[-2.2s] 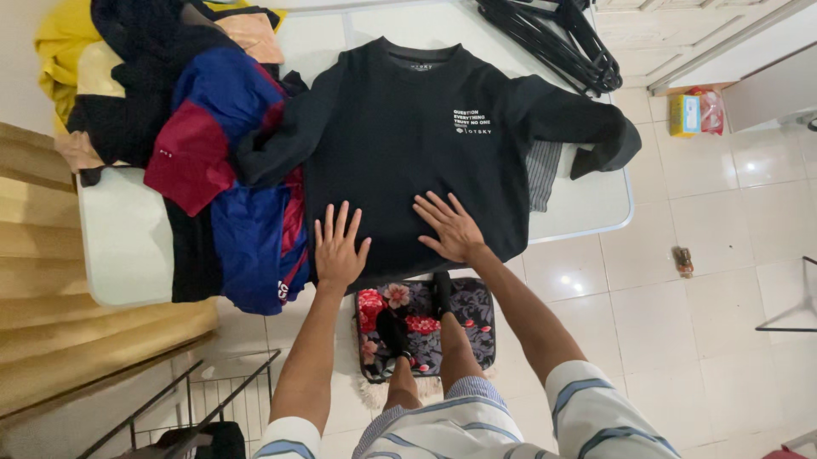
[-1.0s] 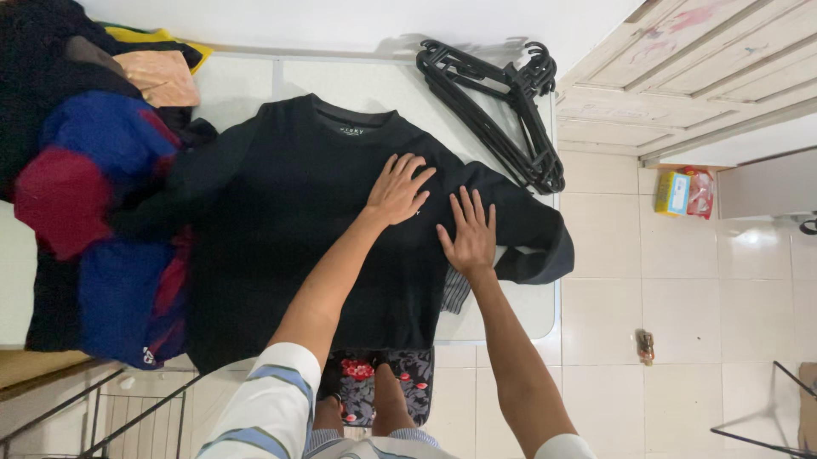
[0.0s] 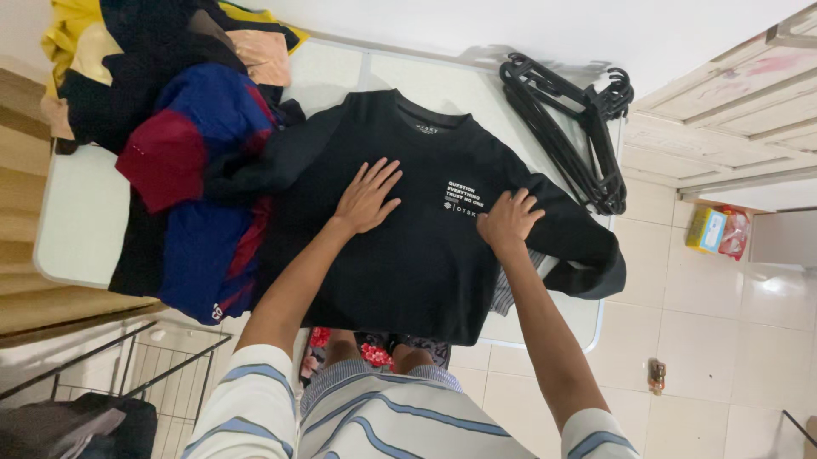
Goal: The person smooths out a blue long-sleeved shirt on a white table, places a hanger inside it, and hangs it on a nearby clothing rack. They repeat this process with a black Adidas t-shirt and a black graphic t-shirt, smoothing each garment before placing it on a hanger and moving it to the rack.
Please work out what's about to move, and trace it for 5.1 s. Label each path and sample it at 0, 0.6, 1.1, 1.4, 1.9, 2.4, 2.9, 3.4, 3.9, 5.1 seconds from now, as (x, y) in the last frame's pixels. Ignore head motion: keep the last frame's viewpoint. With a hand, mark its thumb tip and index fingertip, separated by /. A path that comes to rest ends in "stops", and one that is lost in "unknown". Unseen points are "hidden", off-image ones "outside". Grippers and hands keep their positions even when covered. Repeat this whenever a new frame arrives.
black long-sleeved shirt with white chest text: (398, 219) (402, 223) (401, 215) (406, 220) (405, 224) (405, 232) (411, 243) (414, 240) (413, 235) (421, 230)
left hand: (398, 202)/(399, 173) (342, 155)/(342, 114) (363, 186)/(363, 150) (365, 197)/(366, 160) (373, 228)/(369, 193) (332, 295)/(338, 261) (387, 346)/(391, 314) (304, 342)/(312, 313) (321, 307)/(311, 296) (361, 207)/(357, 200)
right hand: (481, 217)/(506, 195) (447, 197)/(457, 175) (430, 199)/(444, 169) (369, 224)/(384, 191) (419, 255)/(445, 231) (442, 312)/(462, 279) (392, 343)/(404, 308) (448, 360)/(460, 328) (471, 343)/(474, 334) (461, 284)/(475, 282)

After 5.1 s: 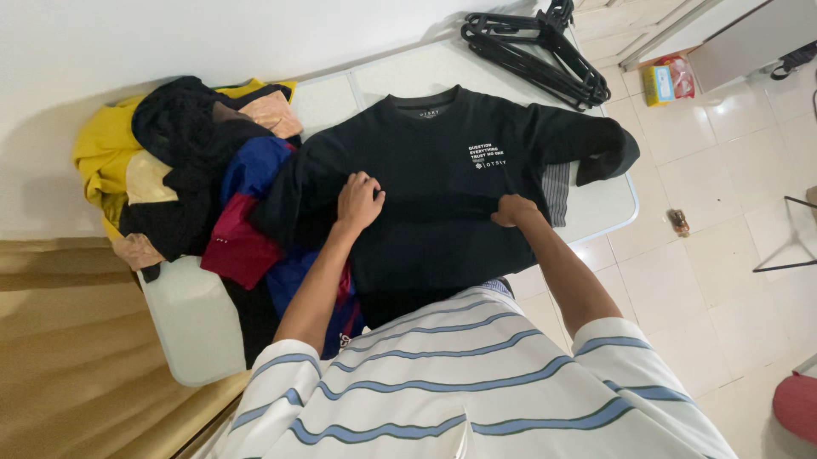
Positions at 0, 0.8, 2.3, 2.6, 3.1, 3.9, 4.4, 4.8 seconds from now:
black plastic hanger: hidden hidden (542, 47) (549, 42) (533, 57) (481, 150) (481, 158) (485, 159)
left hand: (384, 195)/(377, 191) (394, 206)/(377, 158) (505, 62)/(513, 44) (516, 58)/(520, 44) (505, 77)/(506, 66) (408, 136)/(397, 119) (397, 107)/(388, 97) (400, 110)/(397, 109)
right hand: (494, 218)/(503, 212) (483, 159)/(477, 138) (574, 57)/(576, 53) (584, 52)/(583, 46) (560, 84)/(562, 75) (492, 128)/(495, 141) (490, 139)/(494, 148) (493, 138)/(494, 143)

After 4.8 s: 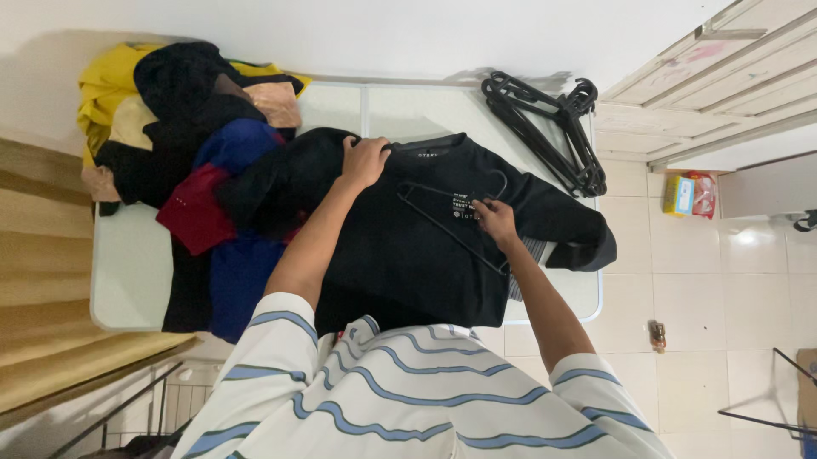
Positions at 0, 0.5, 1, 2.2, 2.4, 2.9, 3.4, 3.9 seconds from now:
black long-sleeved shirt with white chest text: (415, 229) (409, 238) (404, 244) (411, 239) (413, 237) (418, 240) stops
black plastic hanger: (462, 219) (494, 173) (463, 169) (409, 156) (406, 152) (405, 158) (390, 156) (419, 160)
left hand: (387, 150)/(386, 148) (377, 168)/(381, 160) (383, 176)/(385, 166) (400, 160)/(394, 149) (400, 157)/(392, 148) (403, 160)/(391, 158) (390, 162)/(377, 155) (414, 174)/(408, 163)
right hand: (475, 202)/(476, 207) (490, 173)/(496, 174) (470, 170)/(477, 166) (499, 151)/(499, 157) (476, 158)/(472, 161) (466, 161)/(467, 173) (499, 157)/(491, 164) (457, 160)/(457, 164)

